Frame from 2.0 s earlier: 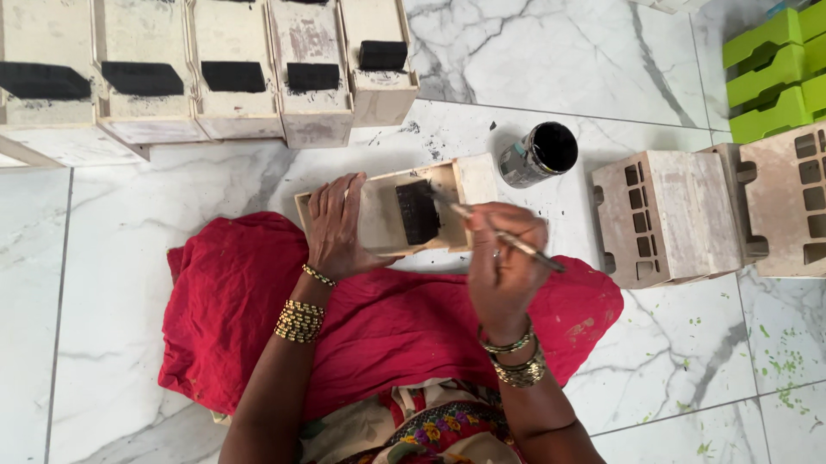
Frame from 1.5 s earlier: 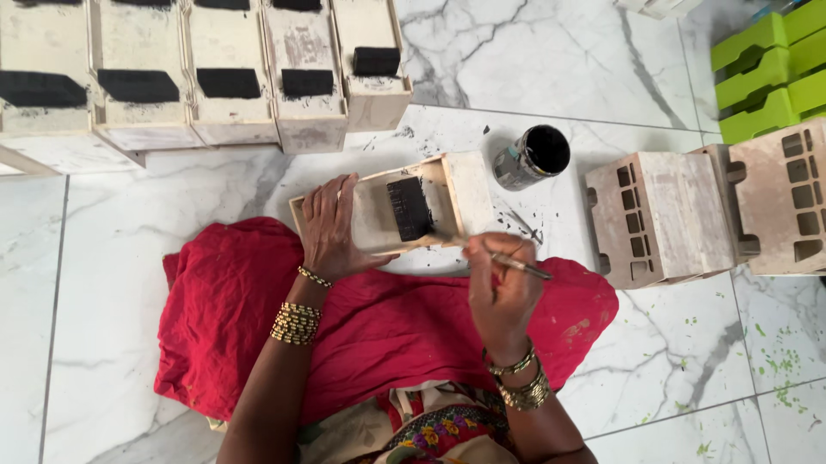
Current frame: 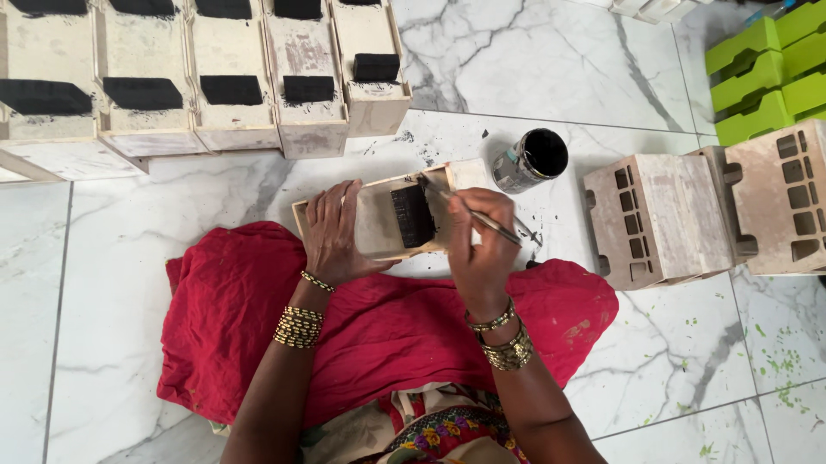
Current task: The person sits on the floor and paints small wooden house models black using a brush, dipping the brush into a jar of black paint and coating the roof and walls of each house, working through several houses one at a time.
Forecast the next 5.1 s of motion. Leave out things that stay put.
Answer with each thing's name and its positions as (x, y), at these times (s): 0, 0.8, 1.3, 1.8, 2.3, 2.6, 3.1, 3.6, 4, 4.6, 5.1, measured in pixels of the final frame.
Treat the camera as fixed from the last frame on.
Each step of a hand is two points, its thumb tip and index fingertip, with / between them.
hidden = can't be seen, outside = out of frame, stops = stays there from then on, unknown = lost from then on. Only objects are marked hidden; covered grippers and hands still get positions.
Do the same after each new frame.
wooden model with black block: (385, 215) (379, 192) (382, 202) (384, 202) (366, 176) (359, 185) (391, 192) (382, 199) (379, 207) stops
paintbrush: (472, 214) (551, 243) (510, 218) (481, 218) (503, 208) (484, 187) (500, 193) (510, 161) (481, 184) (485, 183) (488, 185)
left hand: (399, 258)/(354, 182) (393, 236)/(357, 156) (392, 235)/(368, 164) (399, 240)/(370, 164) (413, 199)/(337, 133) (373, 235)/(333, 154) (417, 226)/(352, 169) (354, 188)/(344, 183) (351, 196)/(341, 183) (354, 185)/(343, 177) (351, 184)/(339, 177)
right hand: (458, 204)/(462, 201) (546, 237)/(550, 239) (503, 217)/(510, 214) (470, 215)/(473, 211) (507, 203)/(509, 204) (489, 186)/(490, 183) (506, 192)/(508, 190) (509, 158)/(511, 159) (479, 179)/(481, 178) (481, 180)/(482, 179) (486, 183)/(488, 184)

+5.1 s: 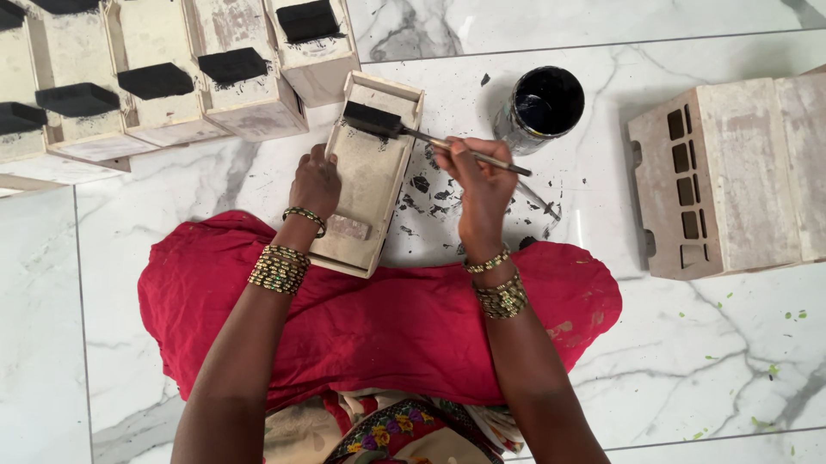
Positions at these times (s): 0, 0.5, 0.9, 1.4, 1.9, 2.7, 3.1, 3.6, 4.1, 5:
paintbrush: (465, 151) (473, 155) (454, 156) (453, 156) (453, 147) (459, 149) (471, 148) (481, 140) (473, 144) (461, 150)
right hand: (460, 149)/(465, 148) (468, 151)/(472, 152) (443, 158)/(451, 154) (444, 153)/(454, 150) (444, 142)/(452, 143) (453, 143)/(462, 145) (470, 140)/(476, 141) (496, 137)/(495, 134) (475, 144)/(486, 139) (459, 151)/(471, 147)

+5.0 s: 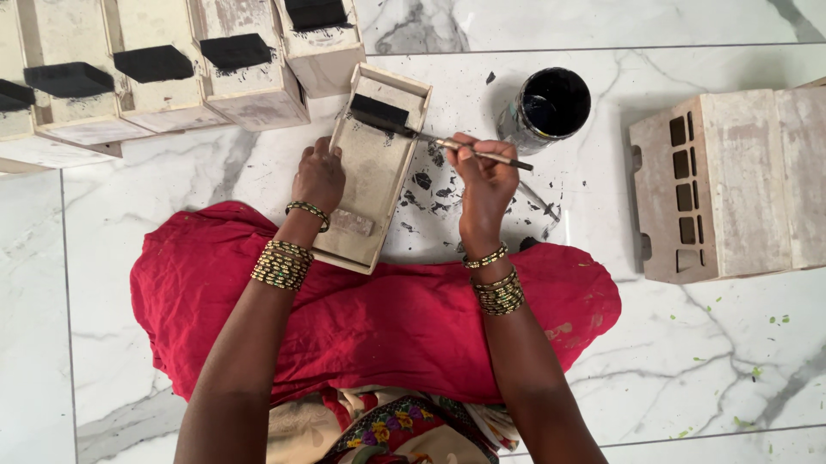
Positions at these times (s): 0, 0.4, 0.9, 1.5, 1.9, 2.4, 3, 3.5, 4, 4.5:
wooden model with black block: (370, 169) (371, 169) (371, 169) (371, 168) (372, 170) (371, 169) (371, 173) (384, 183) (381, 188) (389, 194)
paintbrush: (466, 148) (461, 141) (470, 131) (468, 135) (463, 152) (476, 145) (475, 136) (521, 130) (545, 127) (599, 114)
left hand: (337, 150)/(328, 139) (336, 150)/(327, 139) (335, 151)/(325, 142) (335, 148)/(326, 141) (334, 149)/(326, 139) (334, 151)/(325, 145) (339, 148)/(329, 134) (361, 162)/(344, 136) (367, 199)/(335, 186) (351, 201)/(340, 185)
right hand: (463, 149)/(476, 145) (453, 140)/(466, 139) (471, 129)/(484, 129) (470, 133)/(484, 133) (468, 150)/(481, 149) (475, 142)/(489, 142) (477, 134)/(489, 132) (532, 128)/(541, 132) (560, 123)/(569, 129) (598, 109)/(609, 109)

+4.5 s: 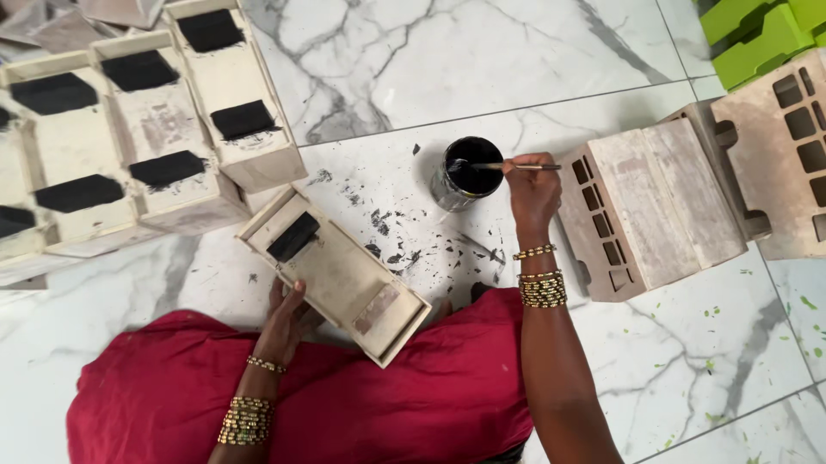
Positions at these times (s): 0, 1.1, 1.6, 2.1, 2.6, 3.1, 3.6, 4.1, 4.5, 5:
wooden model with black block: (334, 275) (319, 281) (308, 310) (289, 311) (258, 283) (255, 283) (263, 289) (291, 286) (293, 270) (297, 251)
paintbrush: (510, 166) (531, 165) (506, 179) (443, 211) (394, 132) (219, 99) (355, 156) (361, 227) (321, 240) (309, 233)
left hand: (299, 284)/(286, 269) (251, 250)/(247, 227) (250, 258)/(251, 250) (228, 267)/(238, 269) (210, 277)/(222, 268) (208, 268)/(220, 264) (197, 247)/(218, 236) (192, 283)/(197, 263) (206, 294)/(195, 276) (186, 276)/(202, 267)
right hand: (508, 163)/(516, 162) (530, 160)/(542, 160) (530, 196)/(529, 195) (461, 220)/(467, 218) (418, 135)/(417, 134) (248, 90)/(239, 79) (388, 153)/(388, 149) (367, 222)/(376, 220) (318, 239)/(331, 233) (301, 233)/(312, 229)

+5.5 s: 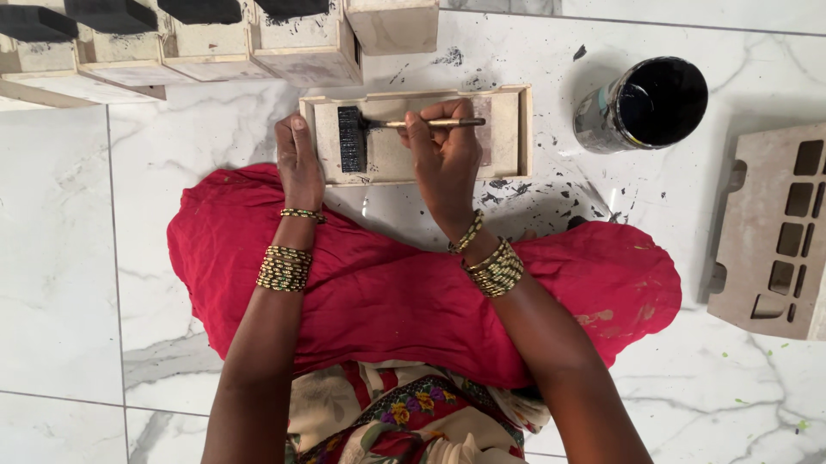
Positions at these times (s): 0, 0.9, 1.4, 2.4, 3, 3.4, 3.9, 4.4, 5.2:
wooden model with black block: (407, 137) (415, 148) (415, 147) (407, 142) (405, 147) (396, 150) (405, 152) (247, 179) (272, 171)
paintbrush: (423, 122) (434, 136) (448, 164) (421, 169) (437, 136) (450, 159) (534, 202) (621, 248) (497, 171)
left hand: (297, 121)/(311, 122) (297, 120)/(312, 123) (302, 111)/(315, 114) (332, 108)/(358, 109) (336, 105)/(363, 107) (341, 106)/(362, 104) (363, 116)/(349, 94) (385, 109)/(373, 88) (397, 104)/(398, 44)
right hand: (415, 115)/(428, 117) (428, 126)/(443, 125) (443, 156)/(453, 154) (415, 172)/(414, 175) (429, 141)/(438, 140) (446, 159)/(464, 155) (545, 209)/(567, 206) (636, 256)/(662, 258) (483, 161)/(507, 158)

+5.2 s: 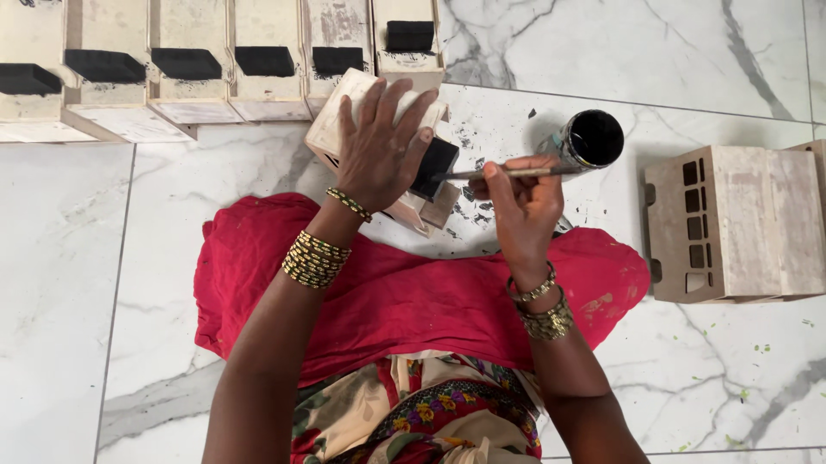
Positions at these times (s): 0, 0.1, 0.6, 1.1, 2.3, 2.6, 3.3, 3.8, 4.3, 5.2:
wooden model with black block: (382, 148) (383, 147) (399, 153) (412, 157) (404, 159) (397, 158) (383, 162) (396, 184) (428, 190) (433, 185)
paintbrush: (506, 173) (515, 159) (525, 168) (533, 175) (504, 192) (494, 235) (540, 220) (592, 218) (477, 178) (434, 224)
left hand: (427, 133)/(428, 94) (431, 134)/(432, 94) (452, 156)/(458, 113) (457, 164)/(466, 124) (446, 162)/(455, 123) (439, 159)/(448, 119) (427, 179)/(417, 110) (326, 188)/(308, 145) (348, 191)/(335, 158) (365, 161)/(358, 147)
right hand: (496, 166)/(512, 163) (500, 153)/(518, 154) (509, 157)/(529, 161) (517, 163)/(537, 169) (488, 181)/(501, 186) (475, 224)/(490, 229) (538, 214)/(550, 219) (602, 213)/(610, 218) (474, 181)/(486, 176) (427, 225)/(429, 223)

